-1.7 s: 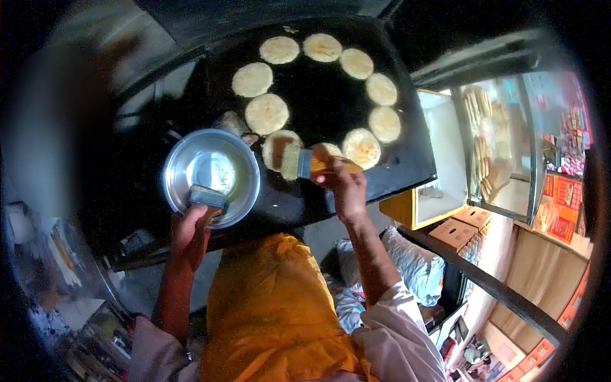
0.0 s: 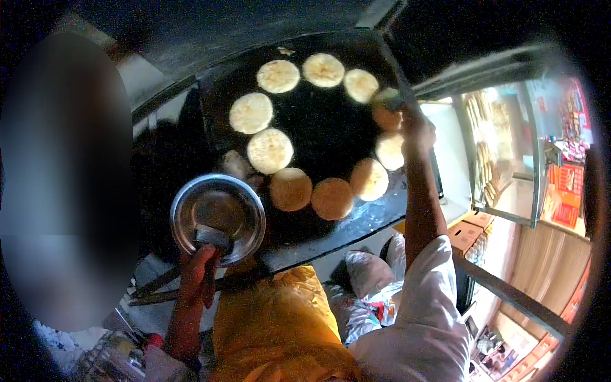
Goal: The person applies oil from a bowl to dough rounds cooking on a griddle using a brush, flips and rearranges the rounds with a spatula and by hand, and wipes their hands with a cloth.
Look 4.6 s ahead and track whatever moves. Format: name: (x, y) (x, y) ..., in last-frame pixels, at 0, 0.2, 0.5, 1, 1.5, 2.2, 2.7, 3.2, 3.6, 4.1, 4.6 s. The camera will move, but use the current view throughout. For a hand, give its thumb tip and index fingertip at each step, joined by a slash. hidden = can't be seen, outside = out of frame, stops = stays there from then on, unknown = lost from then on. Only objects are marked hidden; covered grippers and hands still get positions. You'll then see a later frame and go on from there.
steel bowl: (218, 220) (239, 228) (272, 236) (266, 239) (227, 241) (200, 279) (203, 331) (109, 306) (69, 270) stops
orange-handled brush: (397, 103) (429, 114) (439, 146) (490, 229) (275, 278) (225, 367) outside (97, 359) (59, 331) (59, 331) hidden
brown-handled brush: (212, 241) (241, 255) (287, 267) (282, 276) (221, 274) (189, 320) (197, 381) (103, 338) (69, 302) (69, 302) hidden
left hand: (208, 245)/(211, 250) (223, 255)/(227, 257) (260, 267)/(250, 244) (254, 268)/(249, 249) (214, 263)/(222, 259) (192, 295)/(199, 287) (202, 341)/(205, 330) (116, 318)/(117, 313) (86, 292)/(90, 290) (126, 317)/(125, 316) (164, 331)/(167, 324)
right hand: (414, 113)/(413, 113) (440, 128)/(437, 125) (400, 149)/(400, 137) (408, 194)/(413, 180) (304, 207)/(297, 189) (292, 247)/(288, 237) (224, 370)/(213, 366) (240, 337)/(245, 328) (219, 341)/(221, 334) (226, 333)/(227, 327) (222, 359)/(228, 356)

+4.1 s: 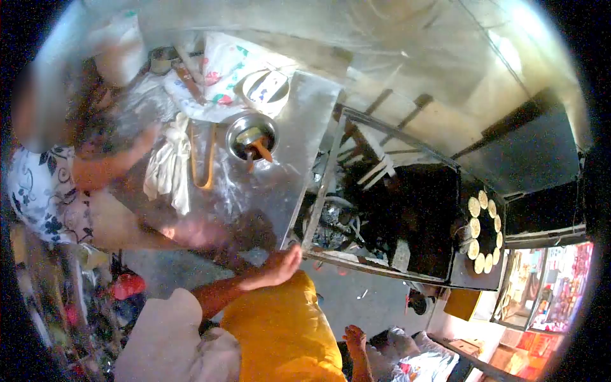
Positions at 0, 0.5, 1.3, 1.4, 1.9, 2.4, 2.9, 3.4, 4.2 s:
long slotted metal spatula: hidden hidden hidden hidden hidden (493, 369) (500, 273) (487, 243) (486, 260)
left hand: (298, 258)/(296, 255) (315, 300)/(324, 295) (391, 343)/(390, 340) (391, 339)/(389, 341) (394, 337)/(391, 338) (428, 325)/(426, 326) (478, 222)/(477, 220) (476, 196)/(471, 194) (476, 210)/(471, 207)
right hand: (347, 332)/(349, 327) (330, 356)/(331, 356) outside outside outside outside (492, 292)/(487, 290) (491, 261)/(488, 260) (493, 278)/(489, 279)

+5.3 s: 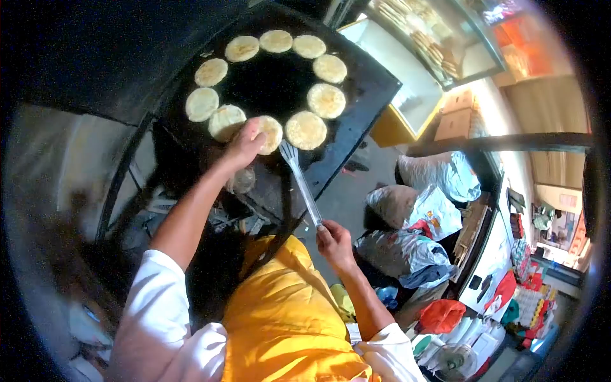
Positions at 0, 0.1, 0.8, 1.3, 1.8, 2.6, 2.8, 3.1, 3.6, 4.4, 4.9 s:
long slotted metal spatula: (302, 186) (300, 184) (310, 193) (292, 177) (339, 183) (328, 183) (328, 166) (337, 164) (384, 135) (375, 116) (388, 95)
dough round: (305, 130) (305, 130) (305, 130) (305, 130) (305, 130) (296, 133) (296, 134) (299, 135) stops
dough round: (327, 100) (327, 100) (327, 100) (327, 100) (327, 100) (327, 100) (327, 100) (327, 100) (327, 100) (324, 99) (295, 111)
left hand: (265, 133)/(259, 119) (270, 129)/(259, 113) (241, 128)/(240, 119) (268, 114)/(260, 107) (268, 113)/(265, 95) (245, 145)/(243, 134) (268, 160)/(265, 149) (258, 159)/(253, 144) (297, 134)/(293, 136) (315, 78)/(299, 88) (285, 98)/(273, 91)
right hand: (319, 227)/(315, 229) (320, 231)/(316, 232) (330, 237)/(326, 237) (316, 228)/(314, 221) (350, 226)/(348, 221) (351, 230)/(352, 222) (361, 216)/(358, 201) (380, 212)/(374, 192) (412, 170)/(408, 164) (414, 141)/(408, 144) (418, 121)/(414, 122)

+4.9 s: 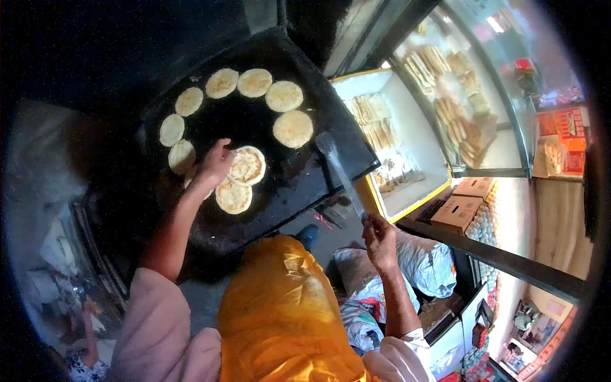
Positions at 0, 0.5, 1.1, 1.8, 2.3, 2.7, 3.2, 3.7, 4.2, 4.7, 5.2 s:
long slotted metal spatula: (344, 179) (335, 167) (338, 129) (301, 96) (277, 89) (247, 87) (220, 122) (275, 115) (329, 138) (316, 204) (244, 267)
dough round: (246, 165) (267, 173) stops
left hand: (233, 153)/(228, 140) (282, 118)/(274, 110) (270, 87)/(263, 84) (240, 67)/(237, 72) (222, 64)/(222, 71) (211, 62)/(206, 71) (186, 85)/(177, 88) (161, 112)/(157, 106) (178, 210)/(184, 223) (223, 306)/(223, 303) (213, 319)/(214, 319)
right hand: (366, 221)/(364, 218) (356, 202)/(353, 197) (359, 166)/(356, 155) (333, 126)/(327, 117) (312, 125)/(307, 111) (275, 117)/(272, 113) (243, 146)/(242, 144) (298, 162)/(297, 148) (341, 184)/(342, 176) (331, 249)/(334, 236) (279, 298)/(271, 286)

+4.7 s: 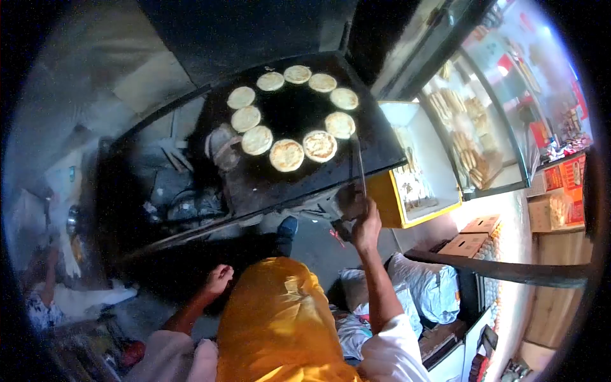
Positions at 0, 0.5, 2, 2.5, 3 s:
long slotted metal spatula: (360, 167) (285, 208) (238, 169) (290, 210) (279, 211)
left hand: (234, 270)/(233, 268) (208, 298)/(209, 299) (176, 265)/(178, 267) (180, 282)/(191, 286) (179, 323)/(184, 319)
right hand: (366, 210)/(370, 200) (309, 252)/(305, 235) (245, 214)/(246, 200) (290, 260)/(292, 244) (287, 250)/(290, 234)

